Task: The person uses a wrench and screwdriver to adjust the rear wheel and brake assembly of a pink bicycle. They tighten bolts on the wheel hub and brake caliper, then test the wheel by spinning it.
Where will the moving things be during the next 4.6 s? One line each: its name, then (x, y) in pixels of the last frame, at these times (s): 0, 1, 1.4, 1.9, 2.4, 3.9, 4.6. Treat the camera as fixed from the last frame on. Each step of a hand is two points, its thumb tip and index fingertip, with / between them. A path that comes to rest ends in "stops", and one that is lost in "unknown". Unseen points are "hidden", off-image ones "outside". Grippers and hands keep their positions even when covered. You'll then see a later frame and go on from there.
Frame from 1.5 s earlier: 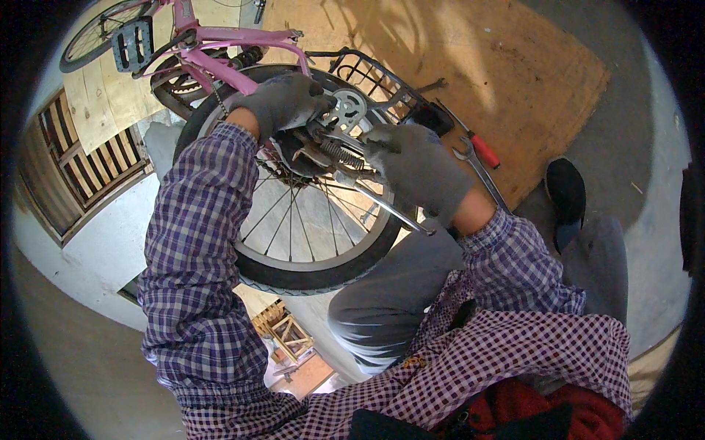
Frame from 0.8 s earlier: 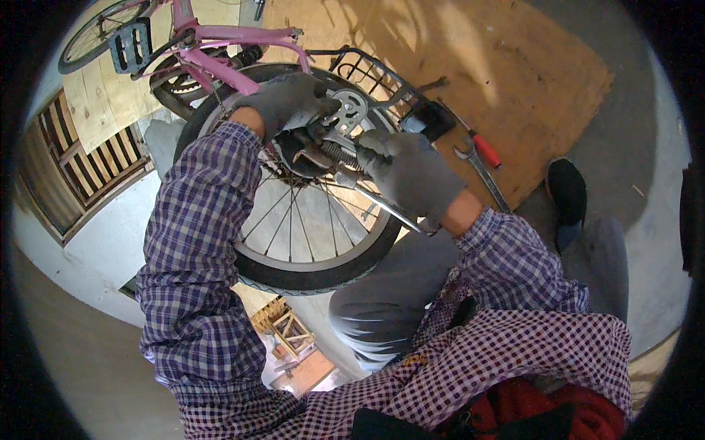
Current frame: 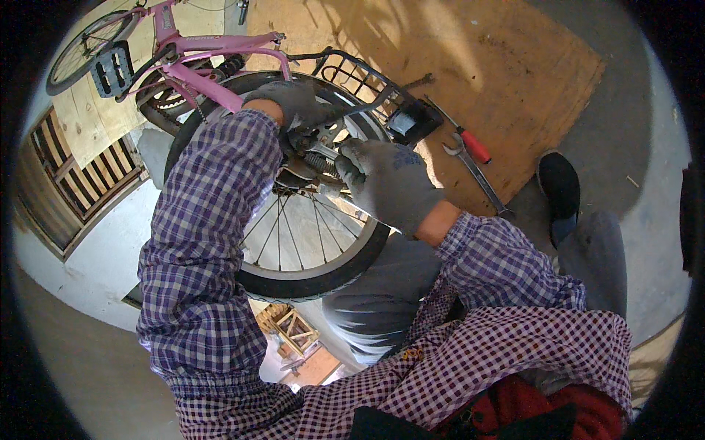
silver open-end wrench: (333, 154) (335, 147) (331, 146) (330, 148) (363, 123) (331, 156) (332, 154)
perforated metal bracket: (328, 132) (331, 126) (331, 123) (329, 129) (305, 134) (328, 131) (333, 131)
left hand: (328, 111)/(305, 88) (317, 123)/(308, 117) (322, 112)/(311, 112) (315, 120)/(305, 117) (303, 116)/(290, 115) (315, 112)/(306, 112) (328, 119)/(310, 111)
right hand: (343, 167)/(347, 153) (342, 160)/(342, 145) (341, 158)/(349, 149) (344, 162)/(346, 153) (382, 132)/(384, 128) (350, 178)/(347, 162) (349, 168)/(349, 159)

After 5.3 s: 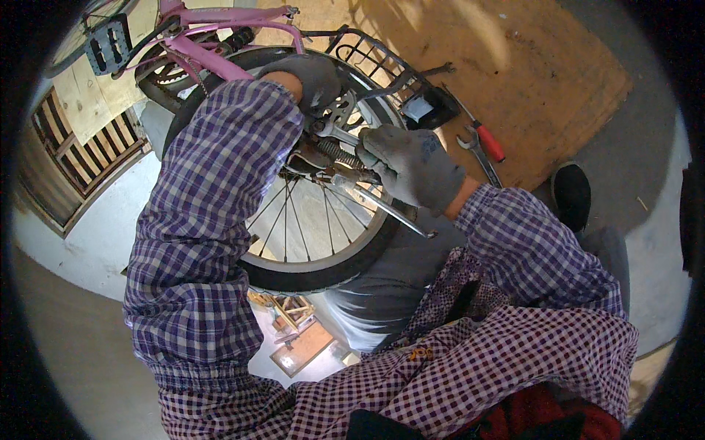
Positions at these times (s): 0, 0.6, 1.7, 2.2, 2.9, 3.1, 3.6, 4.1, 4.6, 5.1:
silver open-end wrench: (350, 139) (350, 148) (330, 96) (312, 84) (396, 77) (384, 96) (350, 151) (345, 147) (331, 146) (340, 157)
perforated metal bracket: (343, 111) (338, 116) (353, 141) (323, 131) (346, 117) (337, 116) (340, 122) (349, 117) (344, 122) (344, 128)
left hand: (315, 101)/(316, 96) (323, 108)/(309, 99) (312, 133)/(326, 115) (287, 126)/(298, 110) (308, 107)/(314, 92) (293, 108)/(312, 95) (329, 106)/(311, 111) (335, 110)/(320, 102) (333, 108)/(335, 97) (340, 106)/(345, 99)
right hand: (375, 163)/(361, 143) (361, 167)/(359, 152) (338, 113)/(333, 105) (319, 101)/(317, 84) (396, 93)/(401, 87) (374, 134)/(373, 135) (362, 168)/(363, 154) (378, 183)/(361, 146) (352, 158)/(371, 156) (353, 171)/(361, 164)

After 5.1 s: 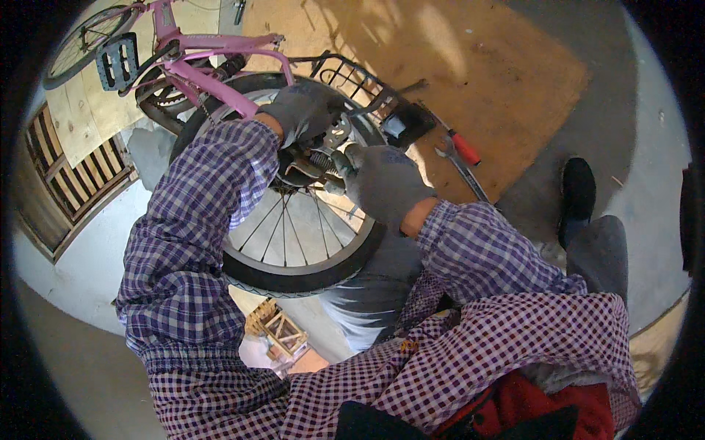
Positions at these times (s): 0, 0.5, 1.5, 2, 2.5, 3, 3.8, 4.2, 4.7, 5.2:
silver open-end wrench: (333, 155) (331, 151) (339, 147) (335, 155) (338, 143) (339, 149) (336, 150) (337, 150) (350, 124) (345, 138)
perforated metal bracket: (337, 132) (340, 132) (341, 132) (346, 139) (341, 132) (339, 134) (338, 136) (334, 134) (322, 134) (325, 131)
left hand: (333, 111)/(338, 106) (335, 109)/(342, 103) (339, 110)/(349, 103) (346, 117)/(352, 110) (334, 115)/(350, 105) (331, 115)/(347, 112) (328, 110)/(337, 107) (326, 114)/(348, 110) (326, 109)/(342, 111) (331, 106)/(326, 100)
right hand: (344, 167)/(352, 162) (348, 174)/(352, 165) (356, 160)/(357, 152) (353, 170)/(357, 166) (359, 159)/(354, 148) (355, 162)/(359, 157) (354, 169)/(351, 155) (355, 166)/(350, 154) (350, 151)/(350, 149) (365, 143)/(361, 138)

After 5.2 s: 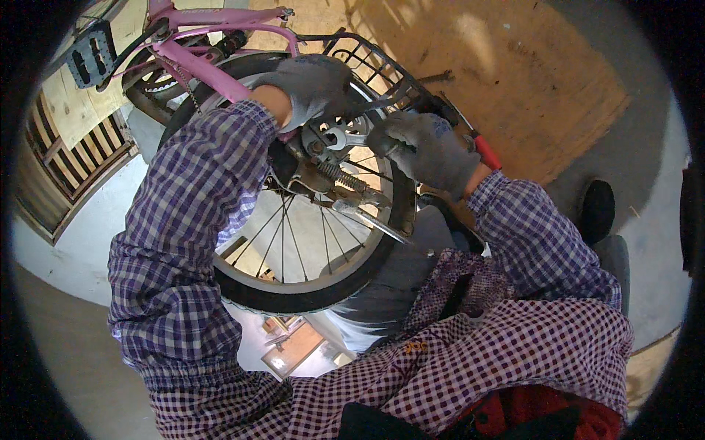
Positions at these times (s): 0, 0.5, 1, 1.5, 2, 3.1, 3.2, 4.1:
silver open-end wrench: (359, 140) (343, 137) (336, 140) (338, 146) (342, 143) (332, 140) (335, 139) (343, 136)
perforated metal bracket: (336, 128) (330, 152) (329, 156) (334, 160) (336, 156) (320, 155) (323, 153) (331, 153)
left hand: (343, 100)/(337, 91) (338, 105)/(323, 98) (335, 108)/(330, 100) (338, 112)/(335, 101) (341, 108)/(339, 99) (328, 110)/(357, 98) (333, 109)/(355, 97) (348, 109)/(363, 98)
right hand: (383, 147)/(378, 140) (357, 131)/(365, 119) (346, 127)/(353, 115) (353, 138)/(353, 114) (360, 144)/(365, 122) (353, 143)/(347, 122) (355, 144)/(346, 118) (365, 128)/(353, 107)

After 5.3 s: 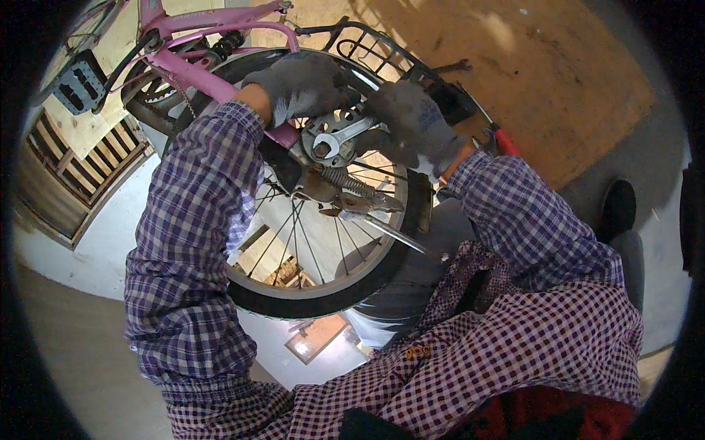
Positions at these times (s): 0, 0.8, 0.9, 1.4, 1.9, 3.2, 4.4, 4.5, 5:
silver open-end wrench: (355, 130) (360, 142) (361, 142) (352, 136) (360, 142) (363, 85) (426, 260) (405, 272) (292, 231)
left hand: (355, 96)/(337, 93) (351, 100)/(331, 94) (348, 101)/(338, 95) (340, 95)/(333, 89) (354, 96)/(333, 92) (142, 223)/(129, 198) (331, 274)/(334, 260) (330, 277)/(332, 263) (315, 240)/(307, 219)
right hand: (363, 144)/(369, 112) (371, 156)/(386, 144) (371, 153)/(385, 138) (374, 142)/(382, 130) (377, 154)/(390, 146) (350, 122)/(373, 124) (423, 261)/(424, 249) (404, 271)/(407, 260) (297, 233)/(316, 235)

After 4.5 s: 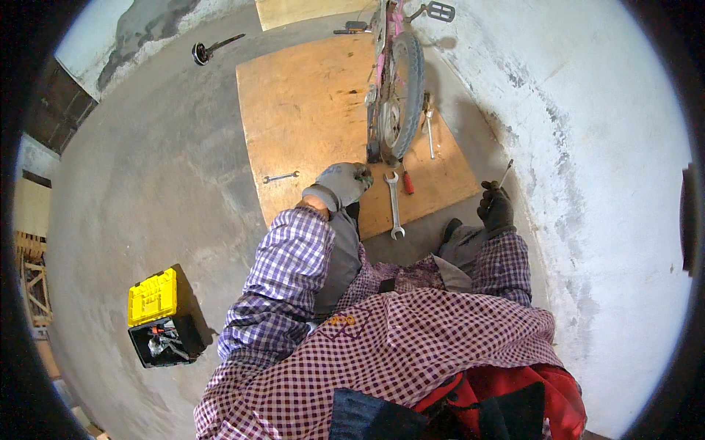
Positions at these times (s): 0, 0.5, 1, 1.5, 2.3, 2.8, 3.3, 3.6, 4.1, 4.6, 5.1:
silver open-end wrench: (506, 176) (459, 112) (416, 59) (403, 66) (405, 68) (410, 68) (415, 71) (415, 73) (418, 71) (416, 75) hidden
left hand: (371, 180)/(366, 173) (370, 141)/(361, 125) (371, 91)/(359, 71) (368, 84)/(364, 70) (373, 78)/(367, 70) (373, 79)/(367, 70) (373, 79)/(369, 69) (374, 81)/(367, 71) (377, 80)/(370, 73) (373, 79)/(367, 74) (402, 81)/(392, 71)
right hand: (495, 181)/(485, 182) (441, 117)/(446, 130) (396, 68)/(408, 71) (386, 76)/(396, 70) (386, 77)/(400, 74) (388, 79)/(403, 75) (391, 84)/(409, 77) (393, 85)/(407, 78) (394, 83)/(410, 74) (392, 88)/(405, 79) (428, 62)/(434, 62)

